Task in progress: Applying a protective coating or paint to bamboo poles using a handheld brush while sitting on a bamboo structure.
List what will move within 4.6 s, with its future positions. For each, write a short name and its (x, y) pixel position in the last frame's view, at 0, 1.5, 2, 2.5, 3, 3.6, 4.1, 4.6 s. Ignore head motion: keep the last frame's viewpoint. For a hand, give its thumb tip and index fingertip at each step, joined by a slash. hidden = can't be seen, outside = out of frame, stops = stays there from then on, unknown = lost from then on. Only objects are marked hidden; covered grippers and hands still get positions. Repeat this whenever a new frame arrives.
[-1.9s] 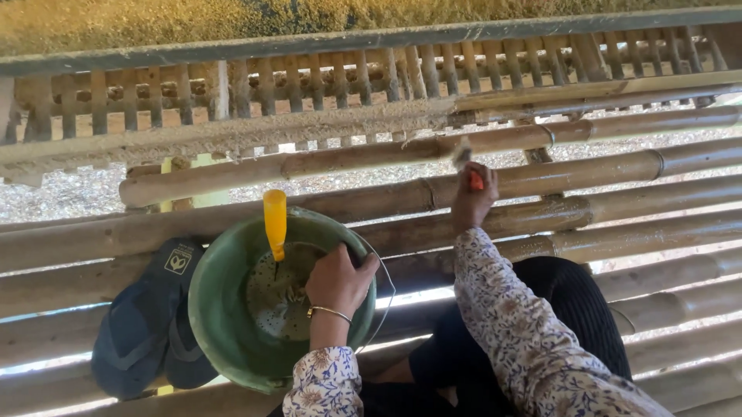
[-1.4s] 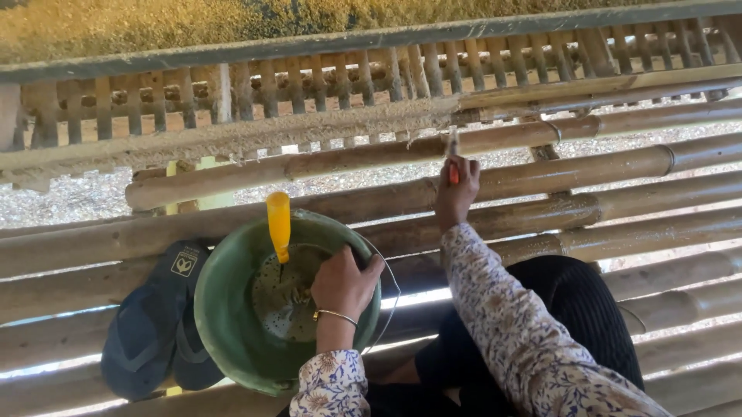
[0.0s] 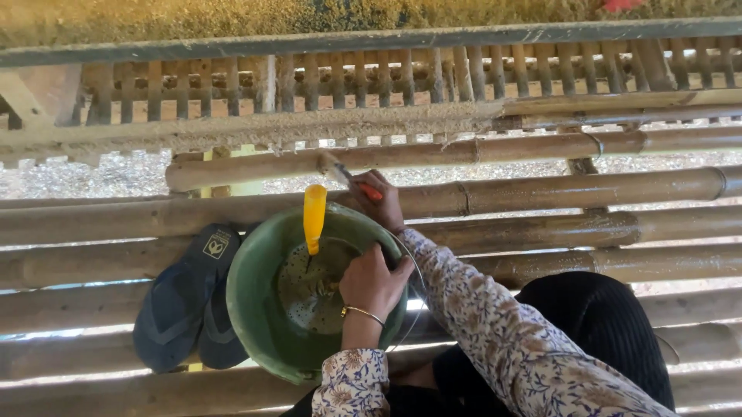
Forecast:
paintbrush with red-orange handle: (350, 180) (428, 183) (463, 174) (500, 165) (493, 169) (382, 163) (416, 162) (481, 165)
right hand: (350, 188)/(350, 182) (430, 197)/(428, 189) (463, 192)/(461, 185) (496, 177)/(496, 171) (489, 175)/(492, 167) (390, 156)/(392, 164) (427, 162)/(430, 168) (494, 165)/(500, 175)

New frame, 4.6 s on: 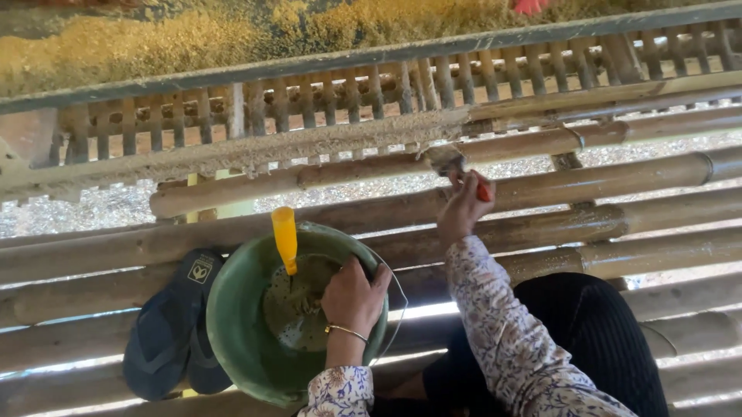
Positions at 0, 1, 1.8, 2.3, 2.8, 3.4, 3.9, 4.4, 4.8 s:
paintbrush with red-orange handle: (457, 171) (478, 168) (462, 179) (410, 190) (413, 188) (423, 180) (410, 180) (399, 182) (402, 189)
right hand: (468, 171)/(477, 179) (476, 165)/(482, 163) (455, 187)/(457, 182) (411, 205)/(411, 196) (407, 198)/(410, 192) (419, 196)/(417, 181) (412, 182)/(398, 166) (402, 187)/(392, 198) (402, 198)/(405, 197)

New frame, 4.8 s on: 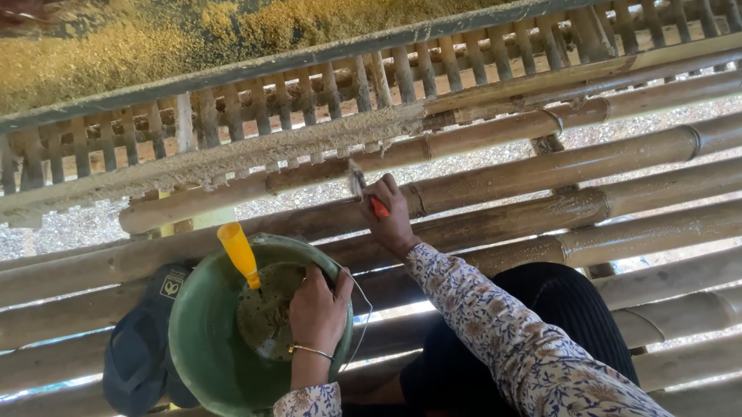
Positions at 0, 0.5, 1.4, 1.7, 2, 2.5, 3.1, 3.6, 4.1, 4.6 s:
paintbrush with red-orange handle: (364, 190) (354, 189) (293, 205) (365, 189) (339, 175) (368, 161) (353, 171) (351, 171) (318, 192) (312, 184)
right hand: (366, 199)/(368, 198) (354, 207)/(354, 205) (301, 220)/(300, 212) (366, 199)/(367, 191) (353, 174)/(360, 177) (377, 151)/(382, 156) (363, 167)/(366, 168) (355, 169)/(363, 173) (319, 194)/(320, 192) (316, 181)/(322, 181)

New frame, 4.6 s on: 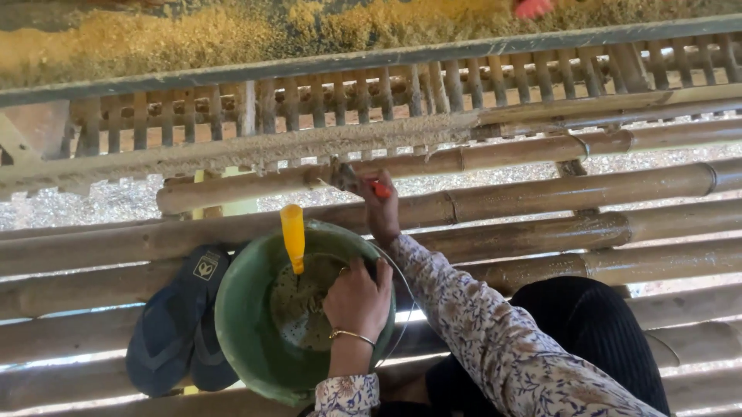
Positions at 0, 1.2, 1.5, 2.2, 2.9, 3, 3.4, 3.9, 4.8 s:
paintbrush with red-orange handle: (357, 182) (419, 186) (427, 176) (354, 192) (408, 189) (461, 181) (508, 240) (480, 302) (427, 244)
left hand: (385, 265)/(365, 275) (382, 263)/(368, 276) (383, 262)/(369, 277) (388, 262)/(374, 276) (394, 267)/(369, 279) (393, 265)/(370, 279) (446, 288)/(434, 288) (480, 297)/(469, 307) (396, 315)/(365, 286)
right hand: (362, 179)/(367, 180) (415, 201)/(407, 186) (417, 191)/(417, 193) (351, 213)/(342, 191) (412, 202)/(408, 193) (460, 187)/(457, 180) (541, 240)/(545, 251) (502, 320)/(498, 302) (451, 262)/(448, 243)

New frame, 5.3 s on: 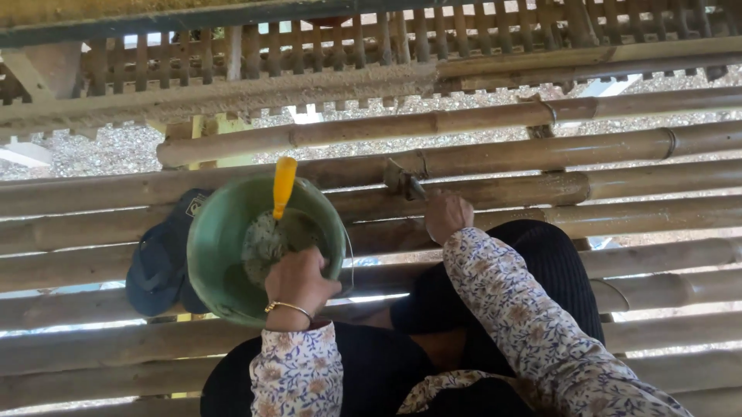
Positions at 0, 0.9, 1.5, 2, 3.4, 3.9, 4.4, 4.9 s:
paintbrush with red-orange handle: (415, 188) (330, 170) (360, 179) (365, 176) (372, 183) (415, 181) (388, 174) (474, 173)
green plastic bucket: (265, 250) (261, 251) (263, 249) (263, 243) (268, 234) (268, 227) stops
left hand: (342, 285)/(326, 275) (316, 198)/(297, 200) (326, 194)/(307, 204) (319, 189)/(311, 200) (343, 210)/(318, 189) (350, 221)/(327, 190) (344, 231)/(328, 199) (362, 221)/(327, 200)
right hand: (438, 201)/(437, 211) (347, 187)/(349, 186) (377, 198)/(381, 192) (381, 190)/(378, 193) (391, 188)/(383, 190) (426, 190)/(419, 192) (396, 179)/(390, 182) (490, 185)/(487, 181)

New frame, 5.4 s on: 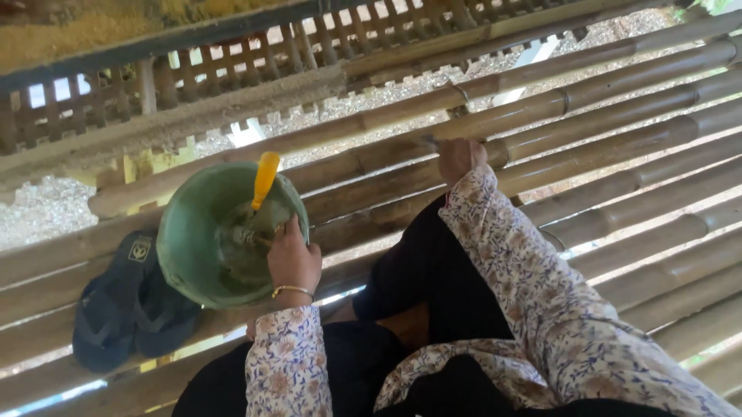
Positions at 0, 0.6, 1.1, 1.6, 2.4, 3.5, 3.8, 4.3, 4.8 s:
paintbrush with red-orange handle: (438, 145) (423, 155) (465, 151) (435, 152) (421, 159) (397, 151) (414, 132) (423, 136) (435, 131)
left hand: (309, 249)/(295, 218) (311, 249)/(295, 221) (309, 252)/(292, 224) (314, 243)/(295, 216) (319, 243)/(300, 217) (318, 243)/(297, 220) (322, 236)/(301, 217) (317, 208)/(300, 216) (306, 203)/(300, 216)
right hand: (447, 159)/(450, 167) (403, 174)/(406, 176) (432, 160)/(438, 153) (431, 200)/(421, 186) (425, 170)/(413, 164) (395, 166)/(396, 158) (421, 151)/(421, 148) (425, 156)/(425, 151) (436, 150)/(429, 140)

